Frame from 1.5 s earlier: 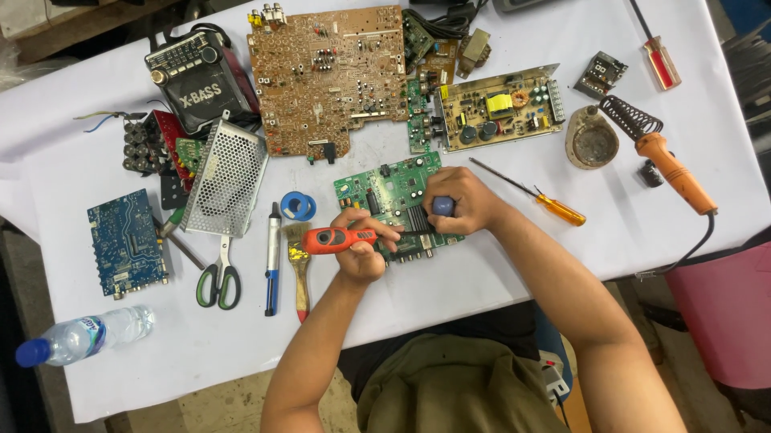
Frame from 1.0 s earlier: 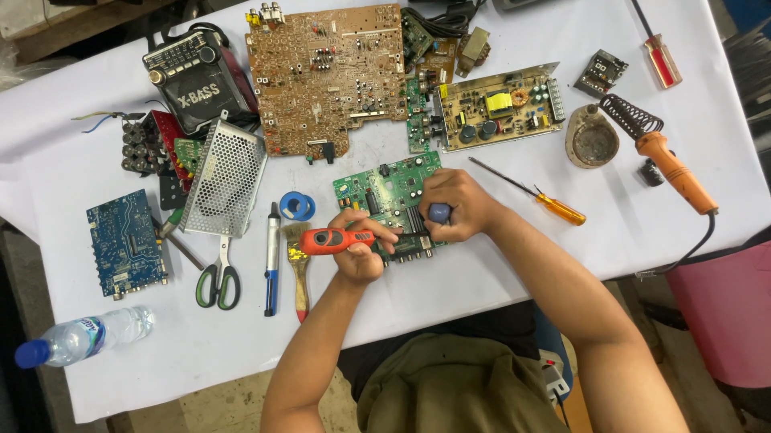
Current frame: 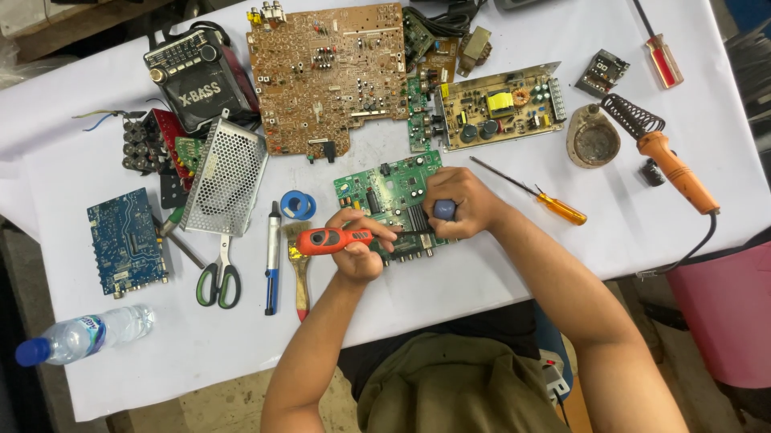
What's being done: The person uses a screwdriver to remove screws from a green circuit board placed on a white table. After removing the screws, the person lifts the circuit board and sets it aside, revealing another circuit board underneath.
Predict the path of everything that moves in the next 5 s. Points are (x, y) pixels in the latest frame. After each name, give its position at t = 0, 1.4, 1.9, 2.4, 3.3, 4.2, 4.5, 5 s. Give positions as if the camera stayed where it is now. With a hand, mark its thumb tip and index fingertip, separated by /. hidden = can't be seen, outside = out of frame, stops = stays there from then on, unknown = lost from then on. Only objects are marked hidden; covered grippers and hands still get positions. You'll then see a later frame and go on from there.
orange-red handled screwdriver: (346, 239) (312, 220) (314, 224) (332, 214) (308, 213) (317, 211) (312, 210) (309, 209)
blue handled screwdriver: (443, 210) (417, 216) (417, 214) (420, 211) (414, 210) (413, 209) (413, 210) (406, 217)
left hand: (353, 251)/(359, 214) (307, 230)/(317, 192) (311, 236)/(324, 197) (342, 212)/(351, 190) (315, 215)/(329, 205) (328, 218)/(336, 209) (316, 218)/(331, 206) (313, 215)/(328, 204)
right hand: (425, 221)/(434, 220) (404, 228)/(404, 217) (403, 225)/(405, 214) (405, 224)/(406, 213) (394, 220)/(403, 205) (401, 219)/(401, 202) (400, 219)/(400, 205) (396, 225)/(396, 211)

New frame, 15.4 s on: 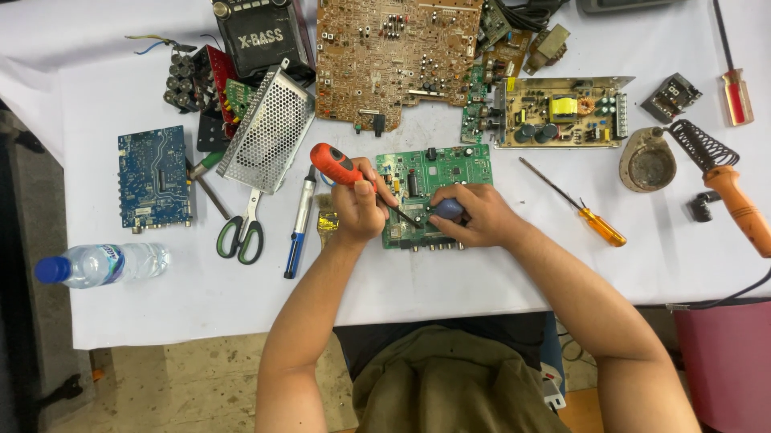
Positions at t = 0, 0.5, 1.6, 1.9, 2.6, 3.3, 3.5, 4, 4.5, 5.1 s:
orange-red handled screwdriver: (355, 178) (352, 177) (355, 179) (353, 178) (328, 166) (336, 168) (333, 168) (334, 168) stops
left hand: (360, 185)/(376, 180) (357, 183)/(375, 179) (363, 184)/(377, 178) (359, 184)/(374, 179) (329, 170)/(348, 164) (338, 165)/(352, 160) (340, 165)/(353, 160) (341, 167)/(356, 160) stops

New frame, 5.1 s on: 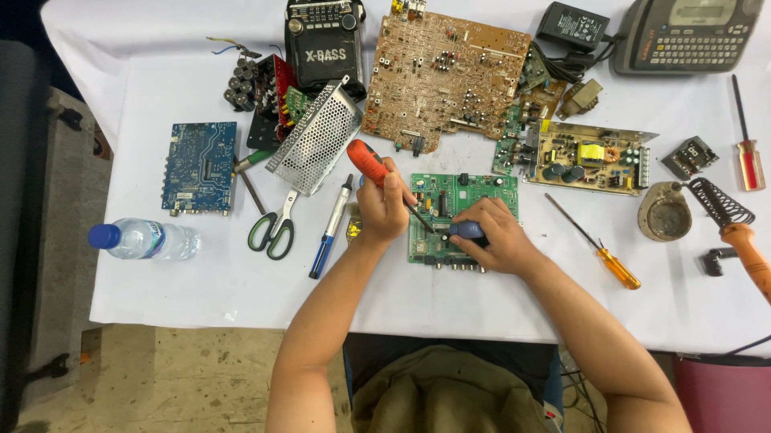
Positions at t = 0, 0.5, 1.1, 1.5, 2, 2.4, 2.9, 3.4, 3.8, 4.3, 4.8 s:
right hand: (453, 237)/(457, 222) (459, 232)/(464, 215) (458, 232)/(462, 213) (456, 232)/(461, 212) (450, 244)/(459, 219) (449, 239)/(458, 216) (451, 234)/(457, 216) (454, 232)/(462, 208) stops

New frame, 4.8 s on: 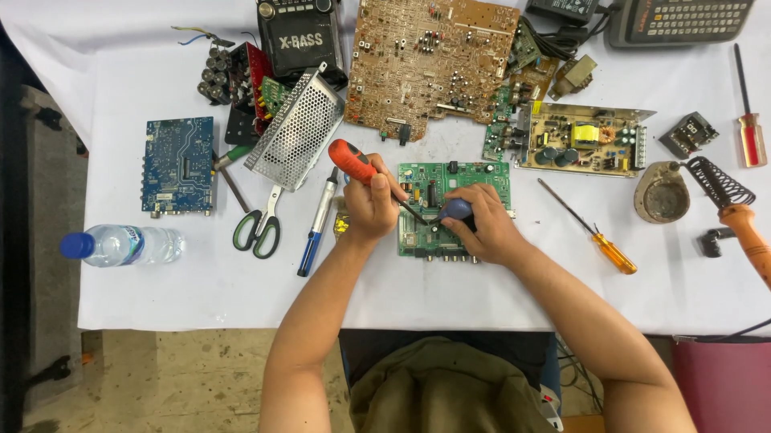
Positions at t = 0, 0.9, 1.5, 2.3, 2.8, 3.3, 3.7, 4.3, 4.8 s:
blue handled screwdriver: (454, 210) (454, 212) (459, 210) (461, 209) (454, 225) (447, 227) (454, 220) (461, 217) (471, 211)
right hand: (445, 219)/(451, 197) (444, 221)/(451, 199) (447, 221)/(454, 197) (452, 219)/(457, 193) (442, 237)/(448, 210) (435, 238)/(440, 214) (441, 232)/(447, 207) (446, 225)/(451, 203) (457, 217)/(462, 198)

